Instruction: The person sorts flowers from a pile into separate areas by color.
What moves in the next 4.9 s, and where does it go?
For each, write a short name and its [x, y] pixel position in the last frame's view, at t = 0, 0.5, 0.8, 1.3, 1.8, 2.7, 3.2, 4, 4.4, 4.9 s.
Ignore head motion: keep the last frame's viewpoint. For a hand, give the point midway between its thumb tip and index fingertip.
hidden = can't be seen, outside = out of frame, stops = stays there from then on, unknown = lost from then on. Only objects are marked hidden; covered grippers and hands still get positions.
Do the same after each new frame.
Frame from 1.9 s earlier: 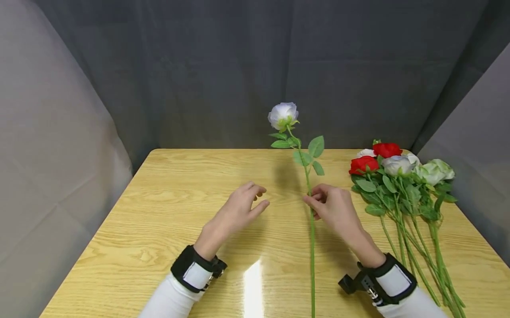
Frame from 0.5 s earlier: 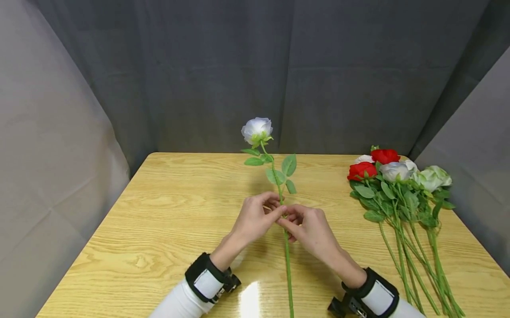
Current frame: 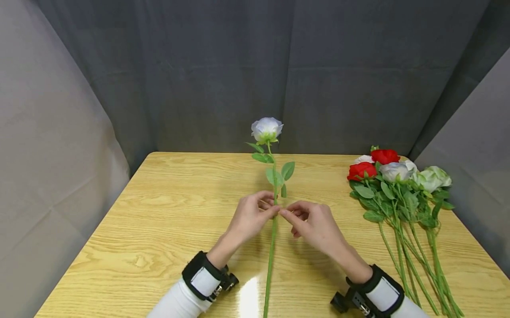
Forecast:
pale lavender-white rose: [276, 202] [263, 199] [249, 198] [227, 200] [216, 203] [203, 205] stops
left hand: [279, 202] [266, 200] [252, 197] [230, 198] [216, 206] [204, 212] [205, 212] [208, 207] [210, 205] [211, 203]
right hand: [283, 212] [290, 208] [292, 209] [296, 209] [298, 209] [333, 209] [371, 213] [382, 209] stops

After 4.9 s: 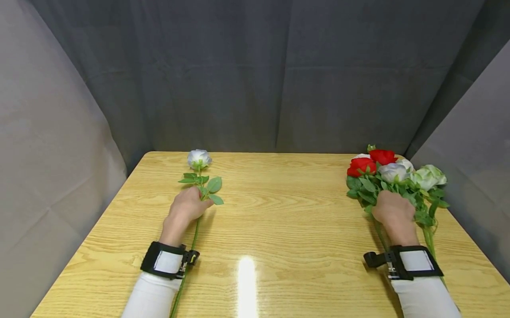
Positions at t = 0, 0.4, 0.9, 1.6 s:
red rose: [380, 200] [380, 195] [376, 192] [371, 185]
right hand: [379, 211] [385, 194] [380, 201] [372, 187]

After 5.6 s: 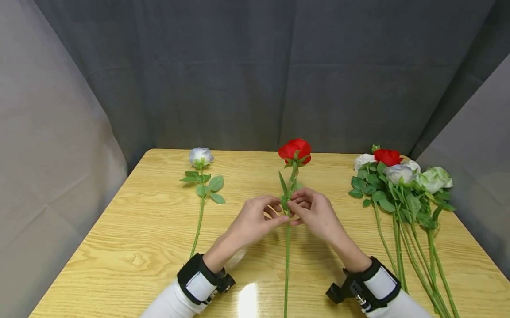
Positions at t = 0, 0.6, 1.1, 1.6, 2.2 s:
red rose: [288, 205] [285, 208] [280, 210] [264, 210] [251, 211]
left hand: [287, 211] [288, 213] [282, 212] [265, 208] [252, 206]

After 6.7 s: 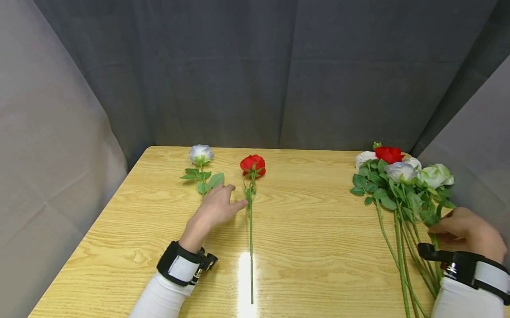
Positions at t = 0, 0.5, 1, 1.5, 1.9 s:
pale green rose: hidden hidden [443, 195] [416, 177] [389, 177]
left hand: [242, 194] [242, 194] [243, 191] [247, 186] [250, 186]

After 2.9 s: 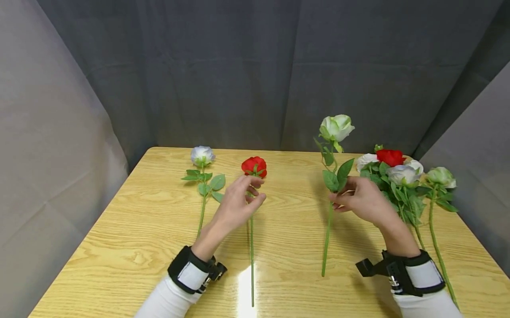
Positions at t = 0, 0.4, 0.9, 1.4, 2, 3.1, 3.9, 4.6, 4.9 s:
pale green rose: [332, 194] [311, 202] [298, 208] [295, 207] [293, 207] [300, 207] [307, 213] [306, 219] [307, 219]
left hand: [266, 190] [279, 202] [292, 213] [295, 215] [297, 216] [295, 214] [298, 228] [297, 232] [297, 232]
right hand: [329, 193] [311, 202] [299, 205] [295, 205] [295, 203] [299, 201] [306, 208] [307, 213] [314, 210]

